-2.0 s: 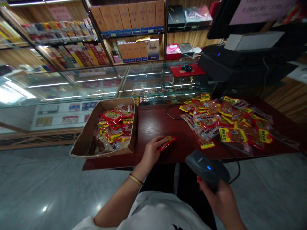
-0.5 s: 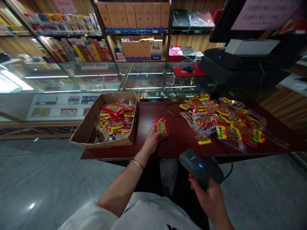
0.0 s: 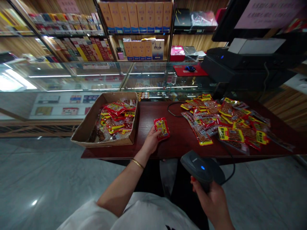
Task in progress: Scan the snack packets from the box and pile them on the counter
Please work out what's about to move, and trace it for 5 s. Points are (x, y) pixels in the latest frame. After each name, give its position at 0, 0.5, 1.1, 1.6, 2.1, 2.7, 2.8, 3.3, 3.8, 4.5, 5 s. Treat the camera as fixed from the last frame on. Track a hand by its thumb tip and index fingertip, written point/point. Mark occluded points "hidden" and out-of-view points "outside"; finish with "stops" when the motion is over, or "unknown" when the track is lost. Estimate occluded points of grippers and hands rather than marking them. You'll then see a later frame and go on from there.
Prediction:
black handheld barcode scanner: (198, 168) (196, 166) (197, 165) (208, 166) (201, 166) (193, 166) (193, 165) (196, 166) (197, 164) (197, 163) (194, 163)
small red snack packet: (162, 128) (163, 130) (162, 128) (214, 105) (212, 110) stops
small red snack packet: hidden hidden hidden hidden hidden hidden hidden (118, 122) (107, 112) (157, 131) (159, 126)
left hand: (162, 130)/(161, 124) (164, 131)/(164, 125) (162, 131)/(163, 126) (208, 109)/(210, 107) (132, 115)/(136, 110) (114, 114)/(114, 113) (116, 117)/(113, 117) (115, 123)/(116, 121) (111, 119)/(113, 115) (157, 135)/(153, 121) (159, 135)/(159, 123)
right hand: (193, 178)/(192, 179) (192, 177)/(191, 175) (194, 175)/(192, 173) (204, 173)/(201, 171) unknown

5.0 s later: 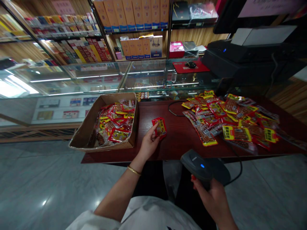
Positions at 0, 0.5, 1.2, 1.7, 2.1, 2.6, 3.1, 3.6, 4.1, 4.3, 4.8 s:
black handheld barcode scanner: (198, 166) (197, 164) (194, 163) (211, 167) (208, 166) (196, 164) (200, 166) (203, 167) (197, 165) (197, 165) (192, 159)
small red snack packet: (159, 127) (161, 129) (158, 129) (212, 110) (215, 107) stops
small red snack packet: (119, 135) (119, 135) (119, 135) (119, 135) (119, 135) (119, 136) (119, 125) (168, 128) (163, 128) (163, 129) (166, 131)
left hand: (160, 137)/(159, 124) (160, 140)/(160, 125) (163, 138)/(158, 123) (219, 117)/(213, 102) (204, 118)/(203, 107) (116, 136)/(111, 128) (113, 127)/(112, 118) (166, 125)/(158, 121) (162, 123)/(161, 120) (162, 123)/(162, 120) (166, 126)/(167, 122)
right hand: (193, 177)/(193, 178) (192, 174)/(192, 176) (194, 173)/(192, 170) (209, 175)/(205, 173) (206, 176)/(204, 175) (191, 176)/(191, 174) (194, 178)/(195, 178) (198, 177)/(197, 177) (194, 175)/(193, 174) (193, 174)/(192, 174) (189, 170)/(189, 165)

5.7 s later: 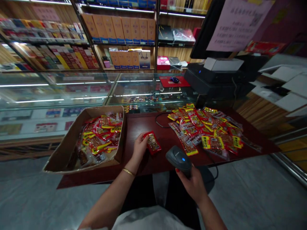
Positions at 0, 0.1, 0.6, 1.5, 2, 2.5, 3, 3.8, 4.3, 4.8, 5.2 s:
black handheld barcode scanner: (179, 160) (181, 157) (179, 150) (174, 149) (175, 150) (177, 151) (176, 151) (174, 152) (171, 157) (168, 158) (167, 158)
small red snack packet: (153, 142) (159, 135) (199, 112) stops
long snack packet with yellow ends: hidden hidden hidden (98, 147) (100, 136) (144, 146) (143, 140) (142, 134) (148, 134) (152, 136) (151, 140)
left hand: (151, 136)/(150, 133) (156, 130)/(154, 128) (202, 116)/(201, 111) (103, 150)/(100, 150) (83, 137)/(85, 139) (143, 143)/(141, 141) (143, 144)/(141, 140) (145, 145)/(142, 140) (144, 144)/(147, 141) (147, 147)/(147, 140) (144, 144)/(147, 138)
right hand: (177, 170)/(176, 165) (178, 166)/(177, 161) (178, 159)/(177, 159) (169, 158)/(171, 155) (171, 158)/(173, 154) (172, 160)/(173, 157) (171, 159)/(172, 157) (171, 161)/(172, 157) (169, 167)/(169, 162) (168, 168)/(167, 162) (166, 167)/(165, 163)

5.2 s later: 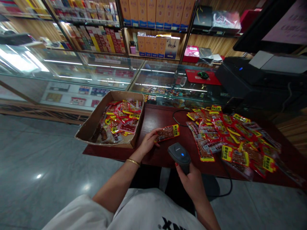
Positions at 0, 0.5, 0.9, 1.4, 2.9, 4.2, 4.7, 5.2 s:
black handheld barcode scanner: (180, 155) (182, 156) (182, 156) (187, 159) (181, 162) (188, 162) (189, 162) (190, 164)
long snack packet with yellow ends: (167, 134) (167, 133) (167, 134) (169, 133) (229, 142) stops
small red snack packet: hidden hidden hidden hidden hidden (111, 124) (114, 129) (128, 127)
left hand: (158, 135)/(162, 130) (159, 135)/(162, 130) (159, 135)/(163, 131) (163, 133)/(164, 126) (117, 119)/(126, 109) (105, 122)/(105, 121) (111, 125)/(114, 122) (131, 130)/(130, 118)
right hand: (178, 164)/(177, 160) (179, 164)/(179, 159) (179, 165)/(179, 160) (185, 168)/(183, 164) (178, 171)/(178, 168) (184, 172)/(184, 173) (184, 171)/(184, 173) (186, 173)/(186, 176)

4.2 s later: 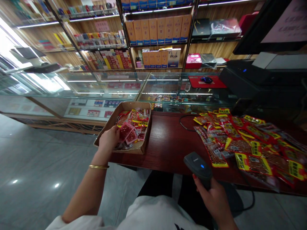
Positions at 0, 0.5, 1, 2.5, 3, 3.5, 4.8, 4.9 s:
black handheld barcode scanner: (199, 167) (199, 167) (201, 169) (195, 164) (197, 166) (195, 168) (212, 172) (211, 173)
small red snack packet: (124, 131) (128, 135) (139, 133) (178, 144) (169, 135) (169, 135) (243, 135) (243, 135)
left hand: (118, 130)/(118, 129) (124, 132)/(127, 129) (141, 136)/(140, 125) (180, 147)/(180, 145) (170, 137)/(171, 133) (170, 136)/(169, 132) unknown
right hand: (195, 177)/(196, 179) (195, 176)/(196, 179) (197, 178)/(198, 181) (191, 173)/(191, 175) (194, 176)/(194, 173) (193, 177)/(192, 179) (209, 181)/(206, 179) (206, 183)/(204, 181)

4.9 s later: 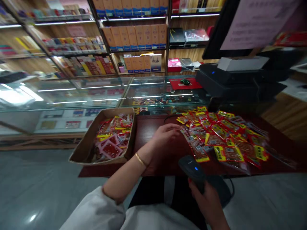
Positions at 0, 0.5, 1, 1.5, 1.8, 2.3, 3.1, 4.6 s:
black handheld barcode scanner: (192, 169) (178, 167) (183, 167) (186, 168) (184, 167) (184, 167) (182, 168) (195, 170)
small red snack packet: (111, 150) (110, 150) (106, 132) (153, 146) (148, 146) (149, 144) (151, 139) (192, 134)
left hand: (176, 131)/(179, 128) (107, 156)/(111, 139) (106, 140)/(100, 141) (148, 150)/(153, 148) (148, 155)/(147, 145) (151, 148)/(153, 143) (152, 142)/(152, 137) (195, 143)/(197, 138)
right hand: (189, 180)/(188, 179) (175, 179)/(176, 176) (180, 179)/(181, 177) (184, 179)/(184, 178) (182, 178)/(182, 177) (182, 179)/(182, 176) (179, 179)/(180, 183) (192, 180)/(190, 179)

